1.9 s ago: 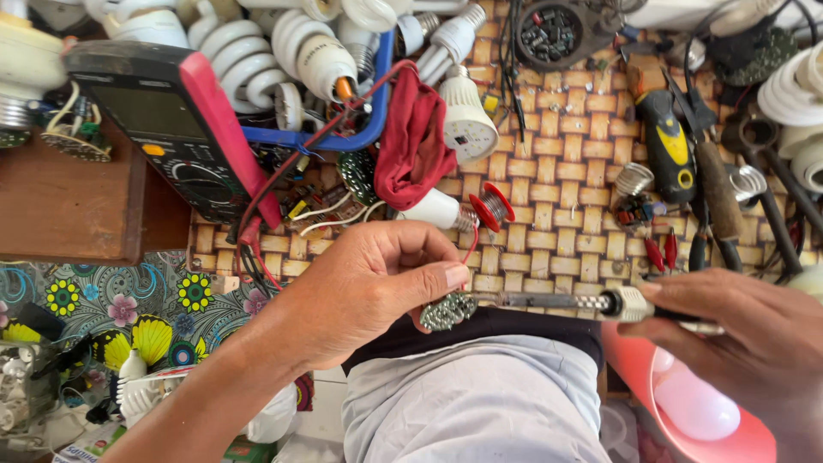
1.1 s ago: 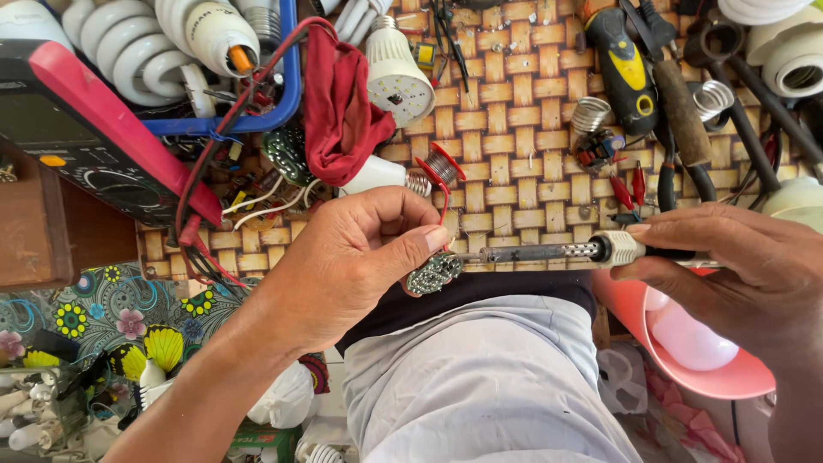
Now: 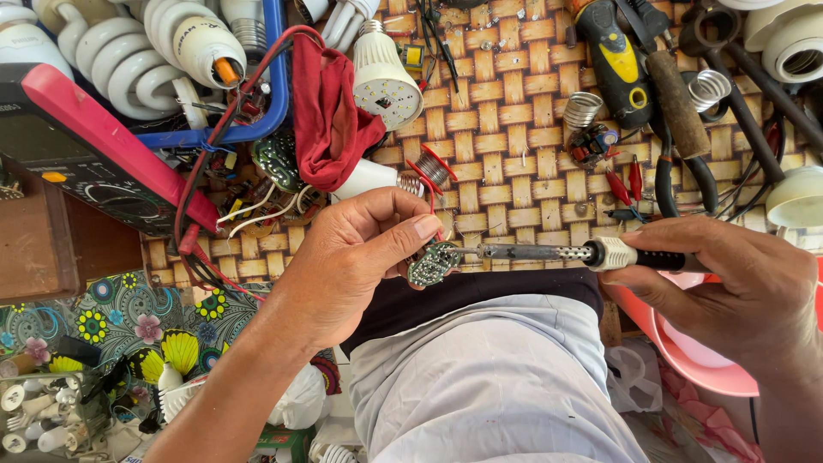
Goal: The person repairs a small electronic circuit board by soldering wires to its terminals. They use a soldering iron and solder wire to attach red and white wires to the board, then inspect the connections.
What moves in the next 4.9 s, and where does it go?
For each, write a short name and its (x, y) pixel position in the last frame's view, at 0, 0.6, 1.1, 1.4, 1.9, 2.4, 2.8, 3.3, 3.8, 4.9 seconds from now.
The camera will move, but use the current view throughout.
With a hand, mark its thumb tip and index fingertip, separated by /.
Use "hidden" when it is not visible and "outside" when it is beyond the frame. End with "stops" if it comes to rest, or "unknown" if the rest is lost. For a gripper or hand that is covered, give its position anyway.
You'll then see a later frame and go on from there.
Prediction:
soldering iron: (610, 253) (605, 255) (603, 259) (605, 261) (608, 266) stops
right hand: (615, 275)/(644, 241) (606, 280)/(645, 249) (601, 281)/(639, 258) (604, 288)/(642, 261) (606, 286)/(647, 262) (606, 290)/(645, 264) stops

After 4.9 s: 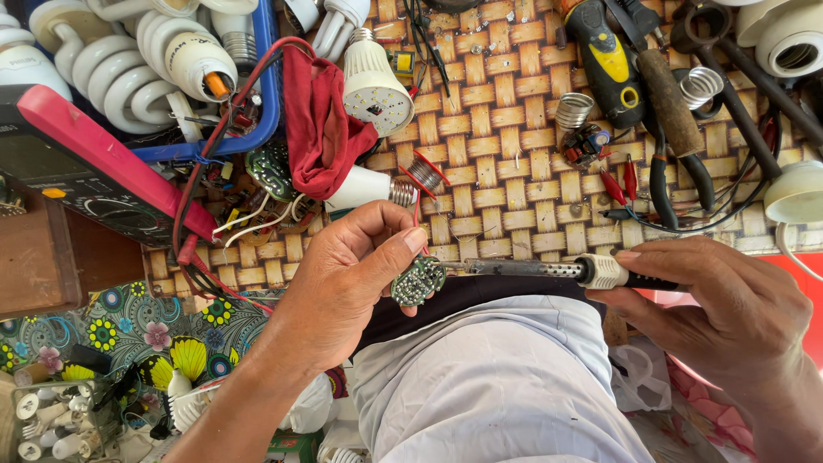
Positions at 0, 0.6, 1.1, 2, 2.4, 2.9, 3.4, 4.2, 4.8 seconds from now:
soldering iron: (601, 271) (600, 271) (604, 278) (544, 159) (509, 111) stops
small round circuit board with red wire: (418, 280) (418, 277) (421, 257) (447, 211) (451, 202) (473, 228) (475, 218) (478, 203) (478, 203)
left hand: (423, 238)/(417, 245) (420, 237)/(413, 247) (412, 236)/(405, 242) (432, 200)/(430, 200) (440, 193)/(438, 194) (487, 220)/(489, 200) (514, 209)/(513, 193) (451, 248)/(447, 234) (343, 244)/(340, 225)
right hand: (598, 295)/(638, 264) (599, 296)/(640, 266) (601, 301)/(648, 277) (542, 196)/(569, 144) (509, 150)/(511, 131) (501, 209)/(505, 195) (694, 165)/(705, 152) (534, 195)/(533, 188) (400, 229)/(390, 218)

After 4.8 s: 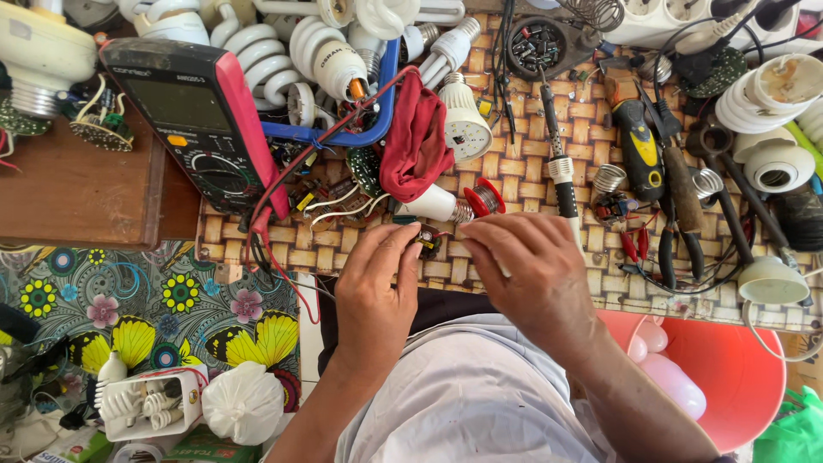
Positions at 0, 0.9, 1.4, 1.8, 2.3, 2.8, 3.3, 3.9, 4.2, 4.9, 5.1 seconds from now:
small capacitor with leads: hidden (423, 251) (441, 243) (447, 239) (451, 245) (480, 245) (492, 249) (416, 247) hidden hidden hidden
left hand: (416, 243)/(420, 225) (411, 250)/(412, 248) (405, 246)/(414, 236) (398, 246)/(412, 238) (402, 250)/(413, 241) (430, 247)/(441, 237) (443, 250)/(454, 241) (375, 258)/(382, 247) (347, 260)/(354, 250) (284, 260)/(288, 252) (283, 256)/(285, 245)
right hand: (468, 240)/(463, 229) (428, 251)/(419, 233) (448, 251)/(453, 241) (455, 253)/(454, 231) (457, 262)/(460, 237) (484, 259)/(486, 238) (498, 264)/(500, 243) (416, 257)/(419, 242) (411, 251)/(418, 237) (289, 248)/(280, 220) (326, 217)/(320, 211)

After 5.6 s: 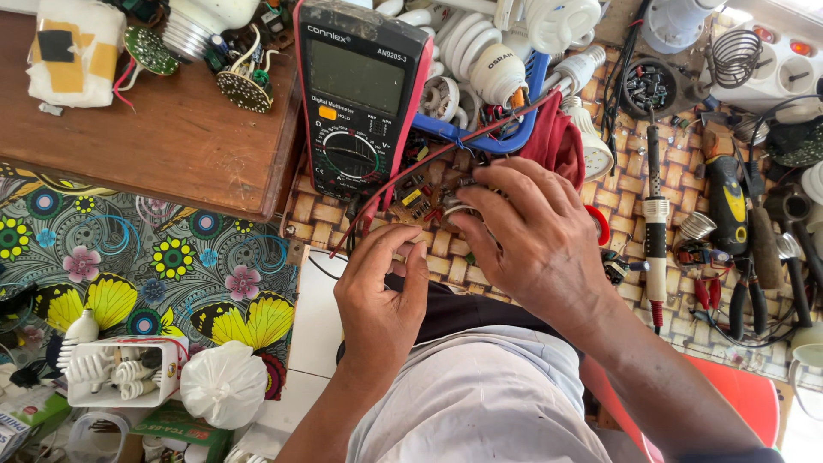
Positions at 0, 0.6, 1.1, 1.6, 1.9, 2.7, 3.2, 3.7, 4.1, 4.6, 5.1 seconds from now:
round circuit board with white wires: hidden hidden hidden hidden hidden (438, 188) (447, 199) (478, 229) (576, 281) (662, 322) (687, 306)
left hand: (415, 245)/(419, 232) (428, 253)/(430, 239) (420, 248)/(418, 233) (407, 238)/(406, 221) (408, 238)/(407, 221) (427, 226)/(418, 197) (422, 214)/(424, 205) (410, 222)/(412, 218) (515, 265)/(516, 258) (611, 271)/(603, 262) (637, 265)/(633, 253)
right hand: (451, 213)/(463, 195) (500, 186)/(483, 182) (434, 188)/(435, 178) (423, 188)/(407, 150) (441, 184)/(438, 184) (449, 206)/(447, 192) (446, 231)/(461, 204) (485, 279)/(508, 211) (567, 324)/(602, 255) (648, 338)/(685, 298) (686, 333)/(682, 288)

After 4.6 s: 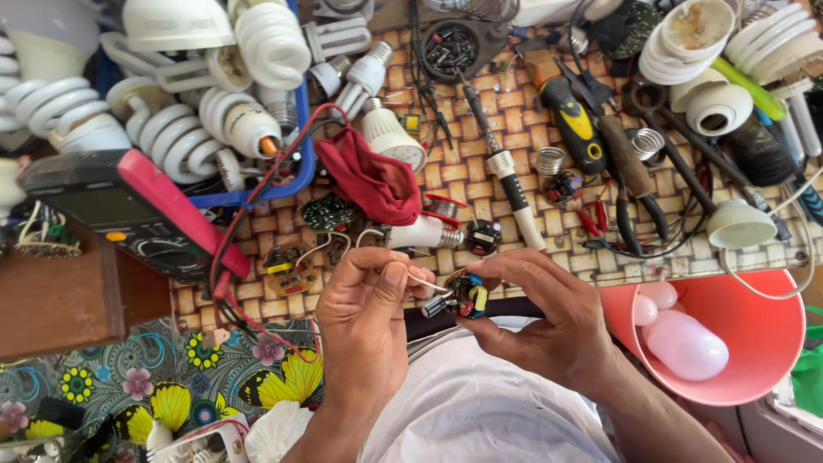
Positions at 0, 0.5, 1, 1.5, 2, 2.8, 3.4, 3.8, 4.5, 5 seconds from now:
soldering iron: (502, 165) (502, 165) (502, 165) (502, 165) (502, 165) (500, 165) (524, 180) (534, 239) stops
round circuit board with white wires: (465, 296) (494, 267) (494, 268) (479, 272) (492, 279) (433, 245) (423, 249) (417, 235) (399, 234) (397, 230)
left hand: (397, 269)/(397, 261) (426, 251)/(430, 237) (460, 270)/(465, 265) (444, 265)/(448, 264) (465, 291)/(460, 280) (400, 252)/(399, 242) (396, 258)/(387, 250) (388, 241)/(385, 236) (371, 236)/(369, 228) (369, 231)/(372, 219)
right hand: (461, 316)/(476, 266) (496, 296)/(494, 249) (521, 272)/(483, 268) (504, 257)/(485, 251) (514, 257)/(489, 255) (525, 214)/(535, 199) (524, 208)/(536, 183) (543, 261)/(559, 236) (545, 264)/(561, 243) (544, 267)/(560, 243)

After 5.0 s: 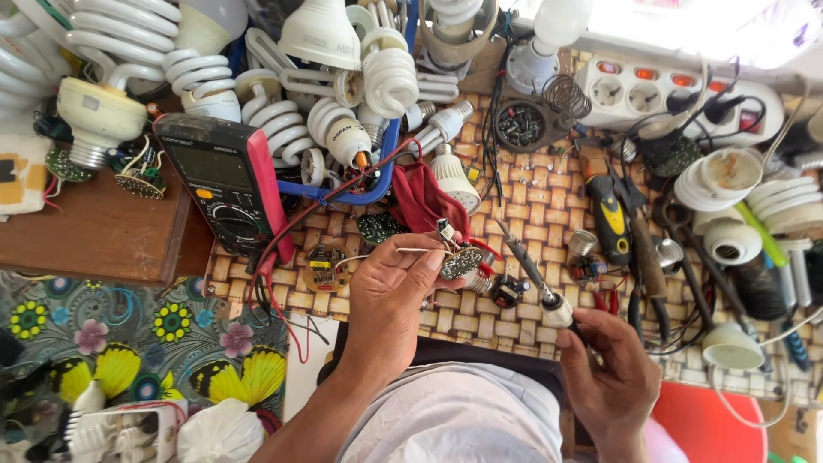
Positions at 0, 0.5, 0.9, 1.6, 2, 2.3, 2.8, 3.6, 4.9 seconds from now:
soldering iron: (556, 310) (558, 325) (550, 332) (540, 327) (540, 329) (545, 334) (546, 342) (550, 340) (554, 345)
round circuit board with white wires: (460, 262) (465, 247) (465, 250) (471, 260) (472, 261) (477, 270) (479, 285) (480, 287) (477, 299)
left hand: (437, 256)/(440, 247) (449, 252)/(451, 240) (448, 261)/(450, 251) (447, 253)/(451, 250) (450, 258)/(454, 253) (458, 267)/(461, 261) (454, 284)/(453, 273) (465, 303)/(464, 297) (447, 294)/(451, 290)
right hand: (565, 333)/(583, 317) (562, 340)/(584, 322) (557, 345)/(574, 330) (548, 345)/(561, 327) (548, 346)/(559, 329) (548, 348)/(564, 333) (543, 357)/(570, 344) (557, 362)/(568, 343) (560, 363)/(568, 342)

